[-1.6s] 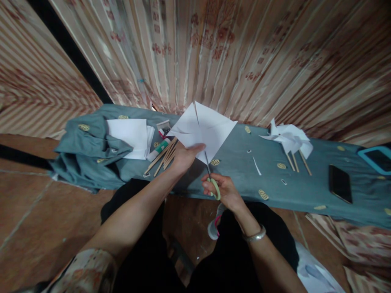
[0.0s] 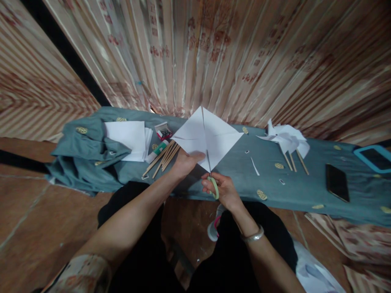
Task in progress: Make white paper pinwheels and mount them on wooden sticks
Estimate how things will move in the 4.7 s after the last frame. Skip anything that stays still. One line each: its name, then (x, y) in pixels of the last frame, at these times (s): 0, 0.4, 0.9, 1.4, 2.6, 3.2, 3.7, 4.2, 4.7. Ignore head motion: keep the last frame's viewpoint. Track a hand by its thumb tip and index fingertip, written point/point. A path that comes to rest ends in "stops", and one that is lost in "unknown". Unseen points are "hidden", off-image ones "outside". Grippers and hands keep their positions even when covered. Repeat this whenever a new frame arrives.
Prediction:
white paper square with diagonal slits: (206, 138) (207, 140) (207, 142) (209, 143) (209, 143) (209, 143) (201, 141) (205, 156) (204, 158)
green-handled scissors: (211, 178) (212, 178) (213, 177) (213, 177) (213, 176) (213, 176) (220, 186) (238, 168) (236, 169)
left hand: (206, 155)/(203, 149) (206, 156)/(204, 151) (207, 158)/(205, 153) (209, 159)/(206, 155) (208, 161)/(206, 155) (209, 161)/(206, 156) (202, 155)/(198, 147) (206, 164)/(204, 162) (193, 160)/(186, 166)
right hand: (200, 182)/(202, 181) (200, 181)/(203, 181) (201, 181)/(203, 179) (202, 180)/(203, 180) (201, 180)/(204, 181) (201, 180)/(205, 182) (212, 193)/(213, 188) (239, 175)/(246, 168) (238, 170)/(242, 174)

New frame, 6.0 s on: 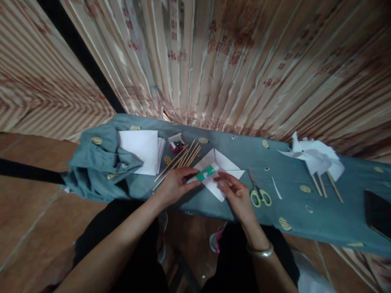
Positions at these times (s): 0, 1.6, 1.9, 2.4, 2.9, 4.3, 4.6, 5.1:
green and white glue stick: (205, 174) (233, 165) (231, 165) (228, 165) (226, 166) (228, 170) (229, 169) (231, 168)
left hand: (200, 180)/(200, 173) (220, 195)/(222, 182) stops
right hand: (220, 181)/(217, 179) (224, 167)/(225, 168) (222, 168)/(224, 169) (219, 168)/(222, 170) (217, 169)/(221, 170) (220, 174)/(222, 172) stops

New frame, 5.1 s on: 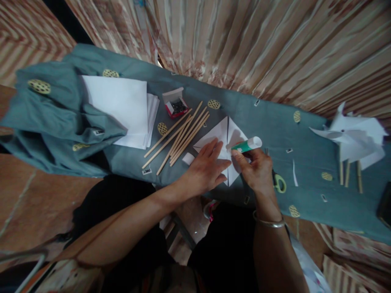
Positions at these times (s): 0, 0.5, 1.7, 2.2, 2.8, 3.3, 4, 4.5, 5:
green and white glue stick: (246, 146) (245, 142) (266, 145) (251, 148) (227, 154) (226, 153) (205, 162) (186, 138) (177, 137)
white glue stick cap: (188, 159) (188, 159) hidden (191, 156) (206, 159) (206, 158) (192, 173) (175, 152) (166, 149)
left hand: (223, 177)/(230, 164) (223, 177)/(230, 164) (219, 170)/(225, 152) (194, 161)/(197, 150) (207, 164)/(211, 147) (208, 165)/(211, 148) (199, 175)/(201, 162) (178, 153)/(179, 143) unknown
right hand: (233, 151)/(234, 151) (232, 147)/(234, 148) (261, 145)/(255, 143) (246, 151)/(244, 148) (226, 159)/(223, 154) (222, 158)/(221, 156) (196, 171)/(199, 166) (209, 163)/(208, 156) (245, 155)/(242, 149)

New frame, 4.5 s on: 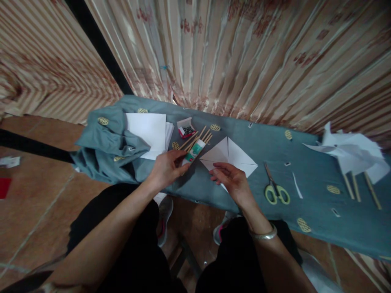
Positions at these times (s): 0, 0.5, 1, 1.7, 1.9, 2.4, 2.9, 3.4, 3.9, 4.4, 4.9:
green and white glue stick: (194, 152) (188, 151) (182, 151) stops
white glue stick cap: (186, 163) (180, 161) (174, 159) stops
right hand: (212, 170)/(212, 166) (242, 164)/(240, 161) (242, 178)/(232, 171) (233, 177)/(230, 175) (232, 171)/(230, 172) (231, 169)/(230, 168) (235, 169)/(228, 164) (231, 172)/(224, 162) (232, 172)/(223, 162) (247, 158)/(248, 150) (253, 174)/(256, 168)

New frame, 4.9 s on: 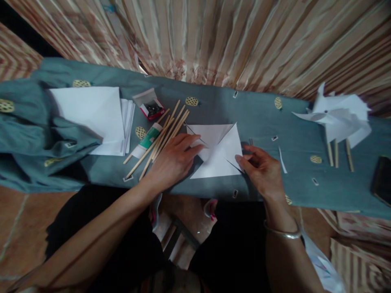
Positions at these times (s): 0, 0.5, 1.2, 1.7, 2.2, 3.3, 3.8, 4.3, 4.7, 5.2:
left hand: (193, 155)/(203, 150) (212, 178)/(210, 177) unknown
right hand: (237, 157)/(240, 148) (236, 162)/(240, 154) (229, 173)/(226, 171) (218, 163)/(218, 164) (218, 162)/(218, 163) (219, 164)/(213, 159) (219, 164)/(209, 155) (212, 167)/(205, 156) (223, 162)/(210, 152) (231, 143)/(231, 135)

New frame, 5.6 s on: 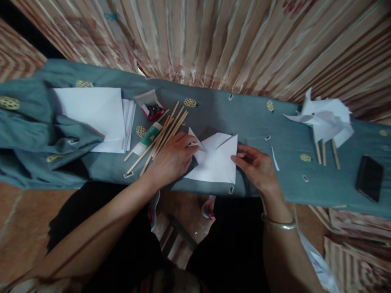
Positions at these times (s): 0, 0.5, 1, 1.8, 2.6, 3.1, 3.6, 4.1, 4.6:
left hand: (191, 154)/(201, 152) (206, 183)/(205, 182) (207, 183)/(205, 181) (209, 182)/(207, 179) (208, 179)/(212, 177) stops
right hand: (231, 156)/(233, 148) (239, 159)/(239, 150) (235, 168)/(226, 163) (224, 170)/(220, 170) (216, 162)/(214, 161) (214, 163)/(212, 158) (220, 165)/(213, 165) (217, 167)/(210, 164) (216, 167)/(211, 162)

